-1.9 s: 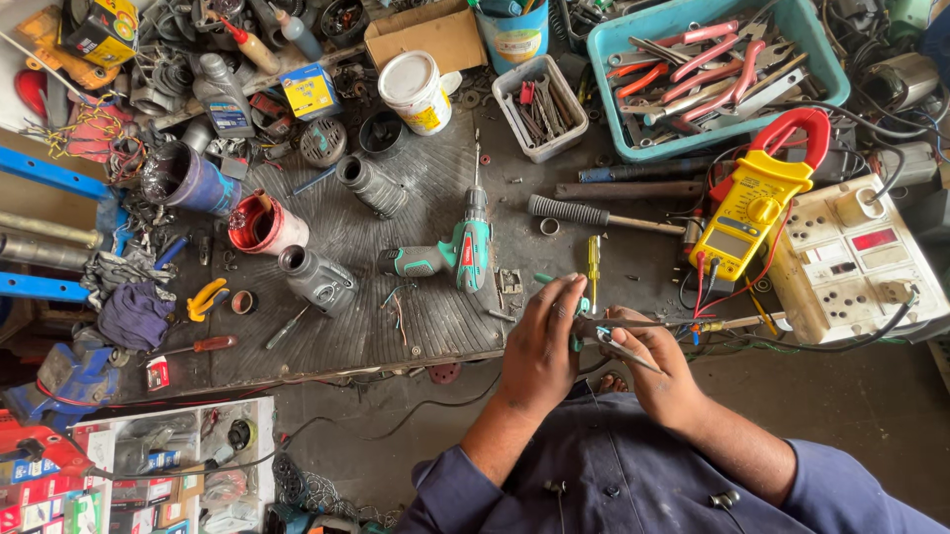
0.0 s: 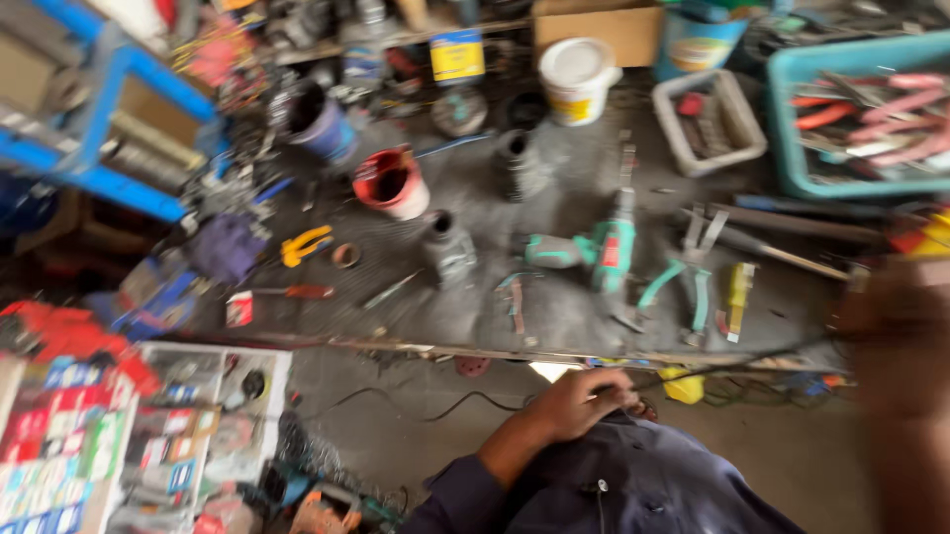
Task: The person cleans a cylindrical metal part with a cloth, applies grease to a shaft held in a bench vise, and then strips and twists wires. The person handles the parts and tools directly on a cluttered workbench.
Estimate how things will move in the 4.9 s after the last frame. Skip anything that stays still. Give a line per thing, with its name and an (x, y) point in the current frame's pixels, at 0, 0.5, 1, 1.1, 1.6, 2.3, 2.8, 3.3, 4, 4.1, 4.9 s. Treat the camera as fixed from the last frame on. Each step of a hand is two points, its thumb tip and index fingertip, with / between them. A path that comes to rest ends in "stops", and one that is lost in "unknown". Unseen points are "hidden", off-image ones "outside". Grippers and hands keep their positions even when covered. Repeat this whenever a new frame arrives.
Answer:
black power cable with stripped wire ends: (512, 408) (225, 419) (510, 199) (541, 227) (581, 214) (592, 232) (648, 247) stops
left hand: (626, 395)/(624, 390) (358, 392)/(363, 383) (416, 185)/(407, 170) (436, 191)/(426, 182) (601, 342)/(605, 323) (805, 385)/(826, 364) (839, 403)/(858, 386) (889, 396)/(872, 397) (897, 400)/(885, 389) (897, 401)/(885, 390) (908, 402)/(903, 388)

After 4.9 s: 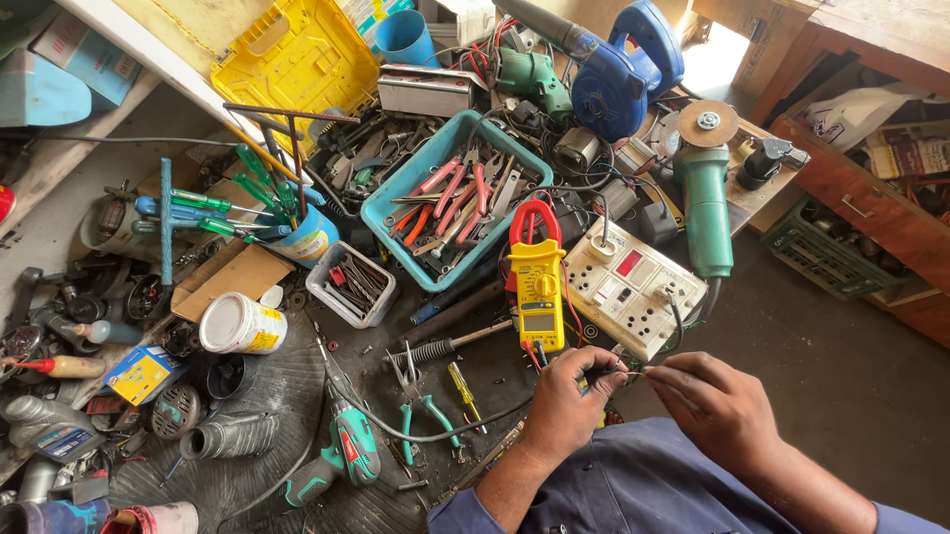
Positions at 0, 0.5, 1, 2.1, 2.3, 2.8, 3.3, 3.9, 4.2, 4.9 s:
black power cable with stripped wire ends: (371, 420) (372, 416) (370, 416) (373, 415) (372, 416) (373, 415) (373, 415) (361, 434) (353, 431) (369, 443)
left hand: (624, 376)/(616, 366) (631, 386)/(621, 374) (629, 387)/(623, 377) (634, 382)/(623, 373) (643, 395)/(634, 385) (633, 385)/(624, 376) (635, 394)/(623, 381) (613, 394)/(609, 383) (594, 411)/(611, 397) (596, 437)/(620, 435)
right hand: (654, 386)/(650, 369) (657, 374)/(655, 392) (655, 386)/(651, 374) (652, 381)/(655, 372) (654, 384)/(660, 378) (662, 383)/(644, 386) (654, 381)/(646, 387) (636, 406)/(633, 393) (640, 414)/(638, 410) (632, 446)/(630, 428)

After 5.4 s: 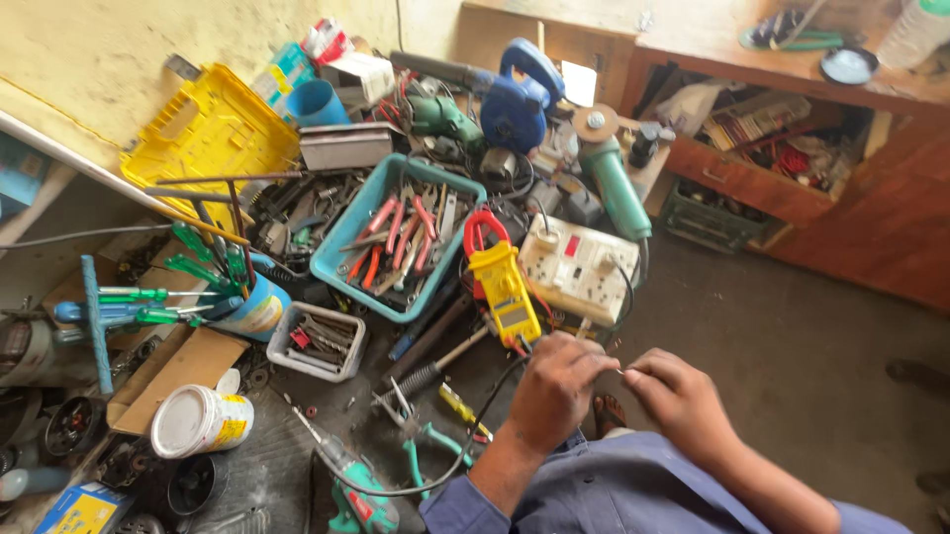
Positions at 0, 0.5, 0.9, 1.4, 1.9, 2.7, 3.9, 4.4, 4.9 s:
black power cable with stripped wire ends: (393, 492) (482, 415) (444, 477) (435, 478) (439, 479) (440, 479) (433, 491) (428, 491) (381, 390)
left hand: (597, 374)/(612, 365) (595, 334)/(607, 320) (591, 326)/(604, 311) (603, 322)/(612, 309) (598, 326)/(607, 308) (601, 326)/(608, 307) (614, 328)/(615, 313) (598, 330)/(603, 312) (568, 313)/(559, 308)
right hand: (627, 384)/(626, 373) (629, 340)/(624, 326) (630, 332)/(613, 328) (626, 334)/(615, 331) (632, 332)/(626, 317) (628, 326)/(628, 319) (628, 319)/(618, 326) (618, 318)/(613, 326) (663, 292)/(655, 279)

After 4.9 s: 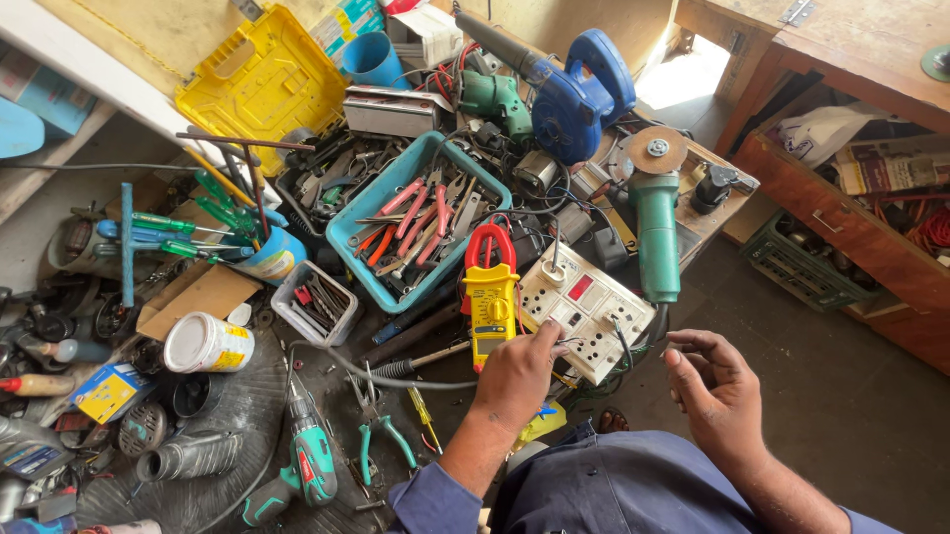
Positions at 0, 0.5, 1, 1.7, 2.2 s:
black power cable with stripped wire ends: (353, 368) (352, 355) (355, 329) (357, 324) (360, 314)
left hand: (562, 347)/(554, 339) (557, 353)/(562, 343) (563, 356)/(563, 357) (571, 364)/(578, 352) (578, 365)/(578, 366)
right hand: (671, 360)/(670, 341) (669, 363)/(669, 343) (669, 363)/(669, 343) (632, 379)/(634, 366) (618, 395)/(621, 383)

